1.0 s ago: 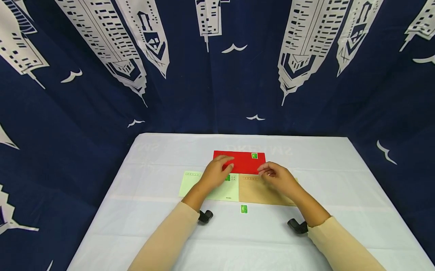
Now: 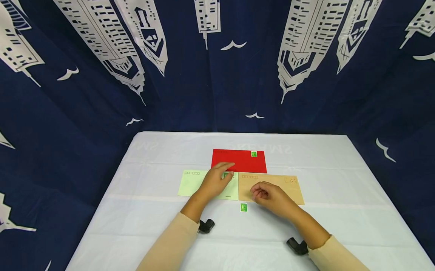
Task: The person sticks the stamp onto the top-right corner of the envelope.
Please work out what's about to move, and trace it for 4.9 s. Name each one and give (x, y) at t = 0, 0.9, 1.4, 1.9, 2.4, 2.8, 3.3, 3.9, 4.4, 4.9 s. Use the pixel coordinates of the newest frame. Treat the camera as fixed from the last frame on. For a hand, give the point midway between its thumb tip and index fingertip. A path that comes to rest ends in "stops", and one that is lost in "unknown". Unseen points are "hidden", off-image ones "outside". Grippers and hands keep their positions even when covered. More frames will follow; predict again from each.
green postage stamp: (243, 207) (243, 207) (243, 207) (244, 207) (251, 205) (258, 202) (264, 200) (272, 195) (277, 190) (282, 187)
left hand: (239, 168) (249, 178) (251, 179) (252, 179) (255, 179) (259, 182) (260, 186) (259, 191) stops
right hand: (257, 197) (251, 205) (251, 207) (254, 206) (261, 204) (269, 201) (274, 200) (281, 193) (286, 188) (289, 184)

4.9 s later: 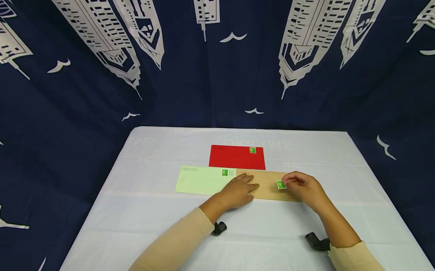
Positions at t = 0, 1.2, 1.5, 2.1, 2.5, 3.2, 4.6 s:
green postage stamp: (281, 184) (291, 179) (292, 178) (291, 178) (289, 178) (288, 178) (286, 177)
right hand: (288, 181) (300, 176) (300, 174) (299, 175) (297, 174) (295, 174) (293, 174)

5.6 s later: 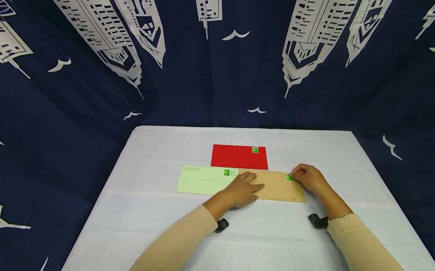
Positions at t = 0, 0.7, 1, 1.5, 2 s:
right hand: (297, 175) (298, 173) (300, 171) (304, 168) (307, 165)

